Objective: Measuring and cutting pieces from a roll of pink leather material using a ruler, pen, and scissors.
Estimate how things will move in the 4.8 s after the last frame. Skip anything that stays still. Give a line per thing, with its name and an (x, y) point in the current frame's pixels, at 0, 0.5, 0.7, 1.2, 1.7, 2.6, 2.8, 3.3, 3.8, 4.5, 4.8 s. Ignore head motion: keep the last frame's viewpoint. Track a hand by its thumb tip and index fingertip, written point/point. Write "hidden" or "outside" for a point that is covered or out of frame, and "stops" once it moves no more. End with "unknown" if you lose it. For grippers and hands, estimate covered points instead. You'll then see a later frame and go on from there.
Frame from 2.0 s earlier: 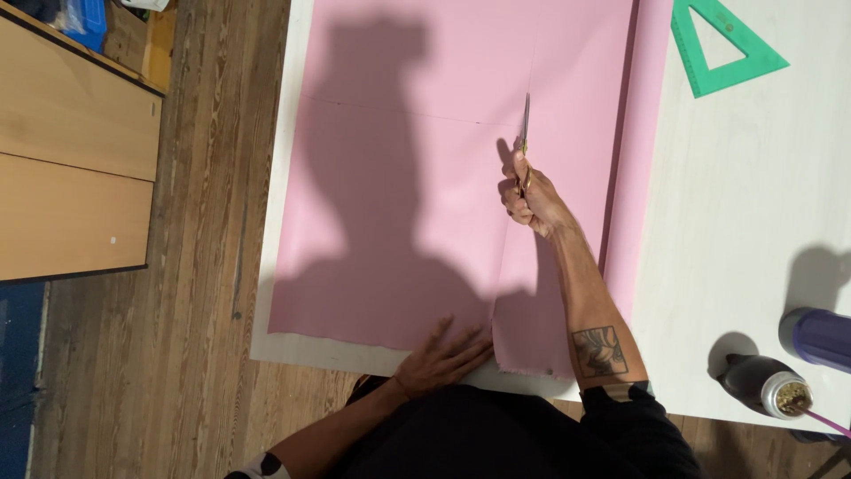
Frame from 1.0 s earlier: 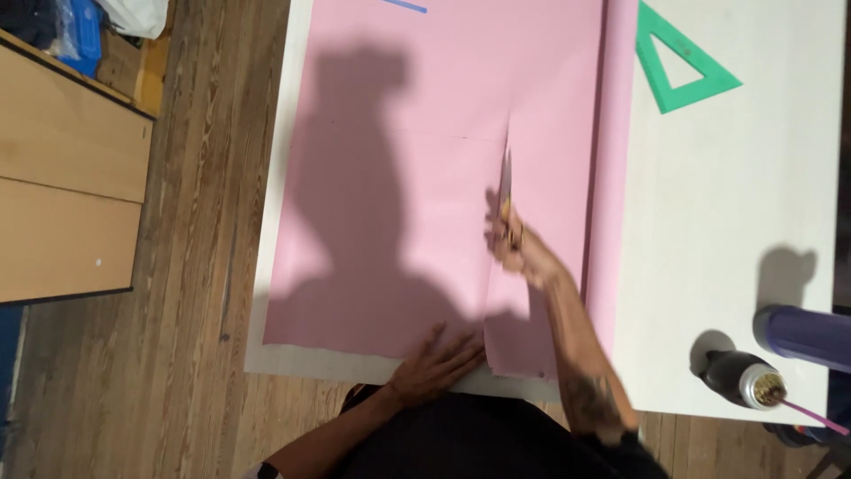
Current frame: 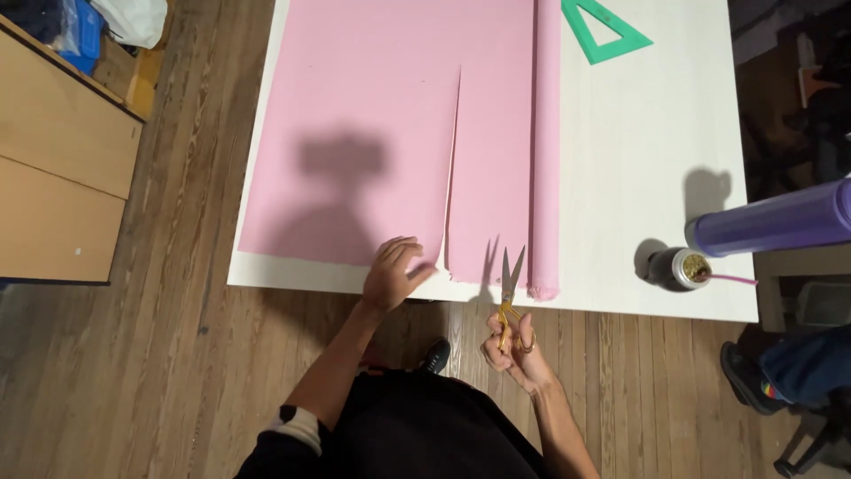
gold-handled scissors: (507, 302) (444, 307) (377, 281) (302, 201) (292, 98) (394, 101) (402, 108) (406, 93) (434, 155) (493, 164) (504, 159)
pink leather sheet: (396, 113) (434, 36) stops
left hand: (432, 267)/(420, 252) (397, 287)/(398, 274) (347, 316)/(354, 306) (310, 279)/(312, 276) (262, 138)/(266, 139) outside outside outside outside (447, 179)/(476, 165) (464, 205)/(492, 189)
right hand: (534, 314)/(502, 334) (426, 329)/(426, 335) (348, 308)/(357, 302) (284, 221)/(289, 229) (277, 113)/(279, 127) (377, 100)/(370, 119) (389, 107)/(378, 123) (397, 90)/(385, 111) (383, 109)/(379, 125) (496, 161)/(487, 201) (514, 156)/(513, 196)

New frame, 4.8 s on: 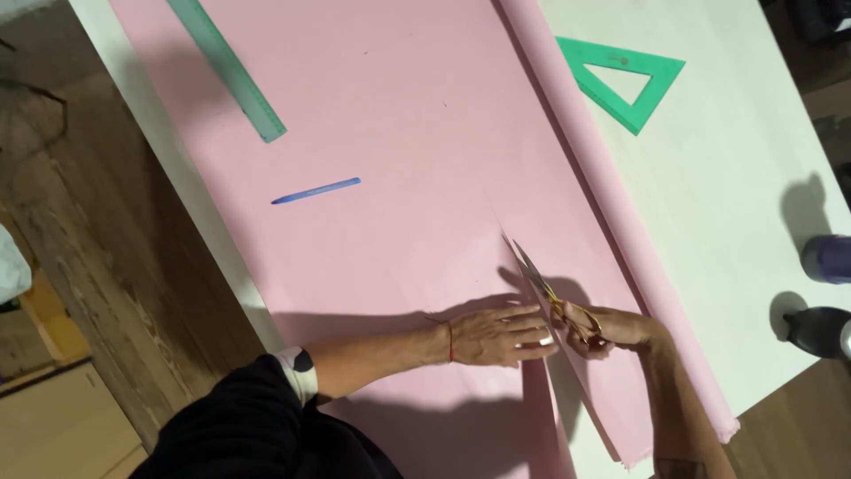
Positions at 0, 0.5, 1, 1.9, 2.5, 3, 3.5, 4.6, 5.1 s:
gold-handled scissors: (548, 294) (542, 268) (542, 265) (543, 241) (531, 233) (530, 226) (529, 224) (531, 208) (522, 206)
left hand: (520, 366)/(550, 342) (565, 381)/(588, 339) (569, 376)/(582, 344) (578, 376)/(593, 330) (575, 383)/(599, 331) (574, 389)/(601, 339) (576, 394)/(604, 344) (592, 389)/(617, 364) (587, 393)/(617, 374)
right hand: (572, 308)/(579, 343) (561, 288)/(551, 313) (568, 285)/(543, 296) (560, 258)/(520, 251) (548, 253)/(511, 250) (548, 243)/(509, 243) (547, 241)/(512, 236) (549, 224)/(515, 221) (540, 223)/(506, 226)

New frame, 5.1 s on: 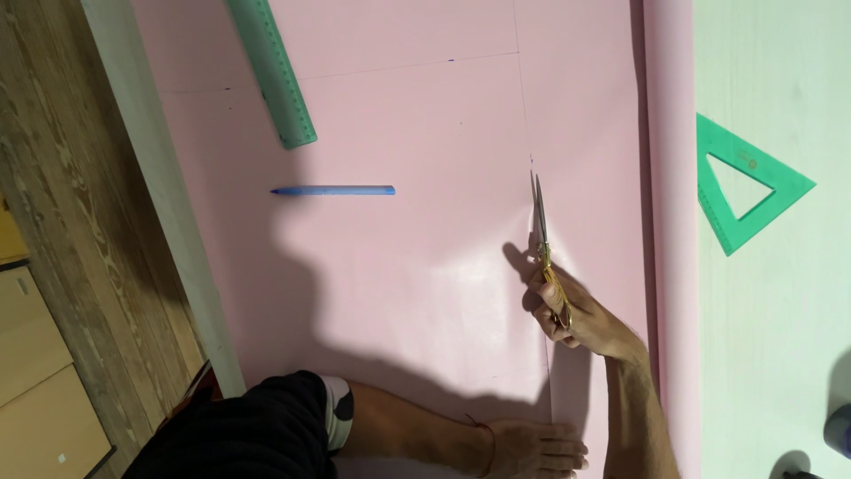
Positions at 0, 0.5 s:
right hand: (549, 286)/(523, 265) (542, 272)/(519, 242)

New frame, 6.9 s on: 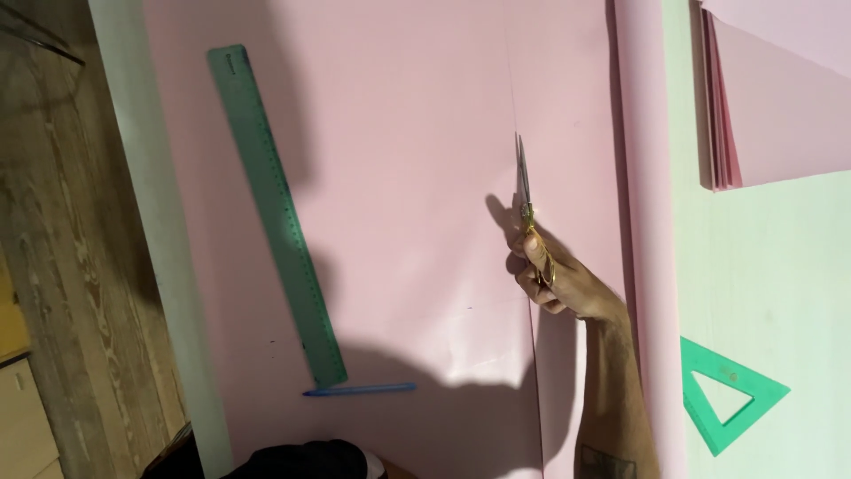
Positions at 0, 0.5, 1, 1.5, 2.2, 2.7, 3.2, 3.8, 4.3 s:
gold-handled scissors: (528, 216) (516, 183) (530, 254) (552, 259) (568, 245) (572, 240) (562, 235) (562, 226) (570, 215)
right hand: (530, 236)/(506, 216) (512, 197)/(487, 173) (527, 265)/(506, 234) (559, 276)/(520, 254) (577, 257)/(534, 242) (583, 261)/(537, 235) (568, 258)/(535, 236) (569, 251)/(537, 248) (577, 238)/(547, 227)

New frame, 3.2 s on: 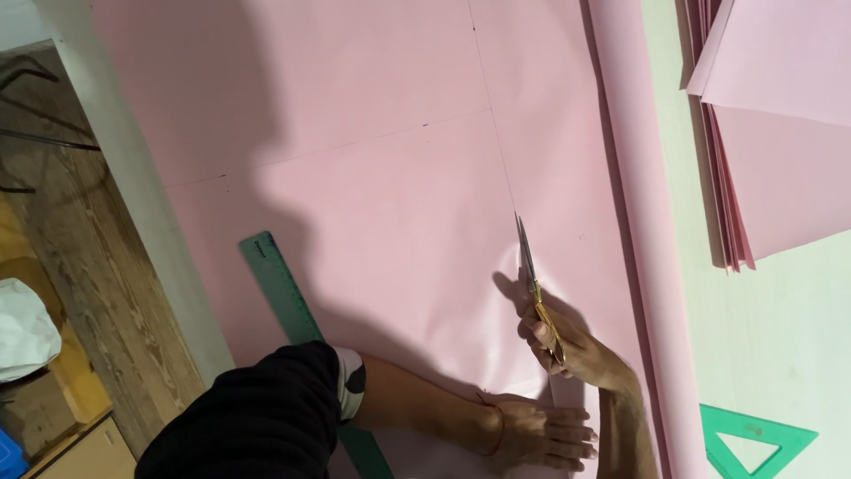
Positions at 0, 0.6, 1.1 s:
gold-handled scissors: (536, 290) (536, 276) (544, 264)
right hand: (539, 327)/(511, 286) (542, 312)/(517, 295) (549, 299)/(524, 271)

